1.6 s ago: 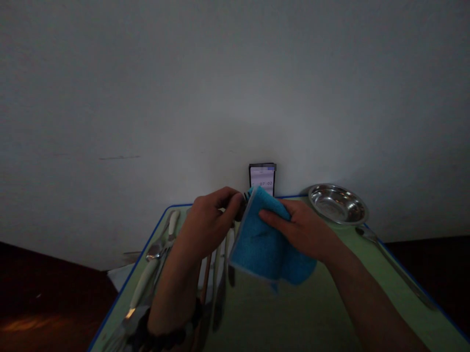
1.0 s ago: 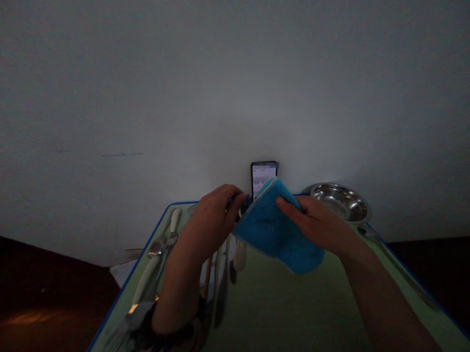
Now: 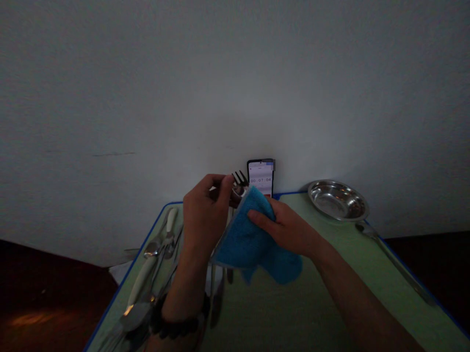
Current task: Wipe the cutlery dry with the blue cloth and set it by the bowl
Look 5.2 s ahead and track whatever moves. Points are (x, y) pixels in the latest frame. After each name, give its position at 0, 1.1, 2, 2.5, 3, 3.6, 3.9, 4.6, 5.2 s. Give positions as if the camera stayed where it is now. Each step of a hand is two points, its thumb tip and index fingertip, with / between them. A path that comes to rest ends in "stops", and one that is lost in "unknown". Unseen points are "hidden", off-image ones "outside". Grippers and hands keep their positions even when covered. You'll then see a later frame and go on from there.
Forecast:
blue cloth: (253, 240) (311, 262) (291, 257) (303, 267) (315, 271) (309, 255) (296, 262) (295, 253) (295, 253)
white-handled fork: (240, 189) (254, 211) (249, 230) (247, 230) (249, 231) (238, 215) (249, 221) (361, 228) (362, 252)
left hand: (234, 178)/(233, 186) (243, 197)/(243, 217) (251, 226)/(247, 241) (243, 228)/(239, 238) (241, 229)/(236, 241) (226, 216)/(222, 227) (242, 213)/(232, 231) (289, 223)/(281, 228) (325, 265)/(328, 254)
right hand: (250, 211)/(249, 216) (292, 238)/(280, 231) (265, 239)/(264, 239) (269, 244)/(274, 247) (282, 244)/(291, 247) (287, 239)/(290, 236) (263, 242)/(256, 216) (356, 229)/(348, 233) (361, 256)/(360, 263)

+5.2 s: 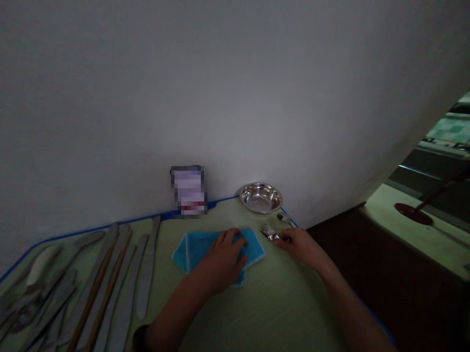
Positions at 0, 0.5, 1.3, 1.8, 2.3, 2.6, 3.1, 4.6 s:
white-handled fork: (276, 238) (283, 228) (288, 238) (288, 238) (287, 230) (286, 226) (287, 236) (287, 236)
long steel fork: hidden hidden (294, 224) (295, 222) (296, 227) (296, 231) (297, 237) (297, 237)
steel table knife: (148, 264) (148, 264) (148, 264) (148, 264) (148, 264) (148, 264) (148, 264) (169, 294)
left hand: (246, 258)/(250, 247) (240, 248)/(244, 240) (240, 247)/(245, 241) (241, 247)/(244, 240) (240, 248)/(245, 241) (240, 248)/(245, 242) (221, 251)/(218, 252) (159, 271)/(165, 275)
right hand: (274, 241)/(276, 248) (282, 231)/(284, 229) (294, 228)/(293, 225) (292, 222)/(294, 221) (281, 228)/(286, 229) (280, 227)/(287, 229) (236, 262)/(238, 249) (227, 257)/(231, 247)

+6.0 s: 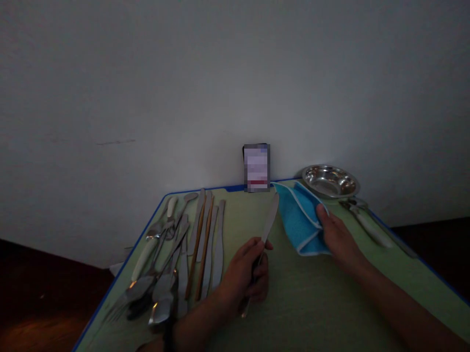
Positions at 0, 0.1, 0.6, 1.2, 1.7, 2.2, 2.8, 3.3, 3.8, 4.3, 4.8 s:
blue cloth: (303, 220) (303, 216) (303, 208) (289, 234) (279, 225) (268, 220) (252, 230) (259, 221) (256, 226) stops
steel table knife: (261, 249) (262, 250) (256, 246) (270, 247) (276, 247) hidden hidden (267, 251) hidden hidden hidden
left hand: (263, 240)/(268, 246) (264, 243)/(269, 249) (256, 242)/(262, 251) (274, 253)/(279, 259) (279, 259)/(282, 266) (274, 249)/(276, 257) (268, 265)/(268, 248) (275, 256)/(277, 260) (271, 252)/(275, 257) (272, 253)/(274, 261) (272, 252)/(272, 265)
right hand: (316, 207)/(307, 215) (323, 206)/(312, 220) (326, 204)/(314, 213) (304, 226)/(291, 229) (287, 233)/(280, 232) (290, 205)/(277, 216) (265, 222)/(263, 220) (283, 202)/(278, 205) (273, 212)/(272, 214) (273, 211)/(271, 214) (281, 202)/(275, 209)

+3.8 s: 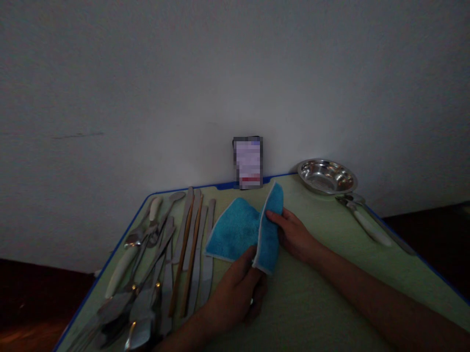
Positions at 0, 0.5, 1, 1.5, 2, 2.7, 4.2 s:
blue cloth: (248, 231) (247, 231) (250, 229) (249, 230) (245, 235) (244, 232) (260, 219)
left hand: (265, 260)/(270, 263) (266, 260)/(269, 269) (266, 259)/(266, 274) (267, 261)/(268, 272) (264, 262)/(268, 266) (264, 258)/(271, 257) (273, 277)/(276, 264)
right hand: (267, 213)/(265, 215) (267, 212)/(264, 215) (276, 202)/(269, 209) (275, 203)/(269, 211) (266, 215)/(263, 220) (266, 216)/(264, 218) (285, 199)/(281, 205)

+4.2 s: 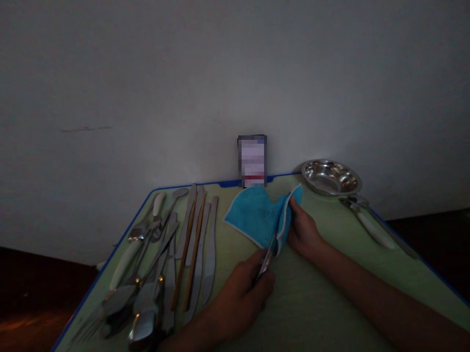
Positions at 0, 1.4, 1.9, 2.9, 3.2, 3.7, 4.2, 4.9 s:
blue cloth: (262, 216) (255, 219) (263, 210) (274, 206) (263, 212) (259, 216) (271, 208) (264, 214)
steel table knife: (269, 254) (267, 247) (266, 251) (272, 249) (262, 247) (266, 246) (267, 249) (264, 241)
left hand: (275, 273)/(278, 261) (268, 266)/(270, 265) (267, 262)/(270, 273) (268, 270)/(270, 281) (264, 257)/(266, 271) (265, 261)/(268, 266) (268, 264)/(269, 277) (266, 257)/(267, 267)
right hand: (289, 197)/(284, 203) (281, 200)/(279, 205) (288, 194)/(285, 199) (299, 188)/(297, 194) (284, 198)/(281, 204) (282, 200)/(280, 203) (294, 192)/(293, 199) (287, 197)/(286, 201)

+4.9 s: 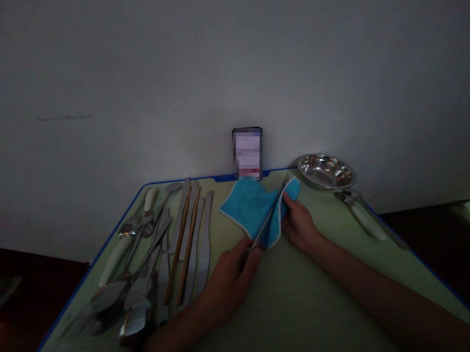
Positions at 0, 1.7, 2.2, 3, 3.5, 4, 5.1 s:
blue cloth: (259, 208) (281, 209) (273, 211) (256, 216) (260, 219) (282, 196) (292, 199)
steel table knife: (259, 236) (281, 254) (276, 244) (267, 228) (269, 252) (263, 234) (244, 218)
left hand: (260, 251)/(262, 261) (269, 304)/(268, 298) (278, 291)/(280, 279) (259, 248)/(265, 269) (271, 260)/(267, 292) (263, 249)/(264, 263) (252, 243)/(255, 251)
right hand: (283, 192)/(281, 195) (299, 181)/(278, 190) unknown

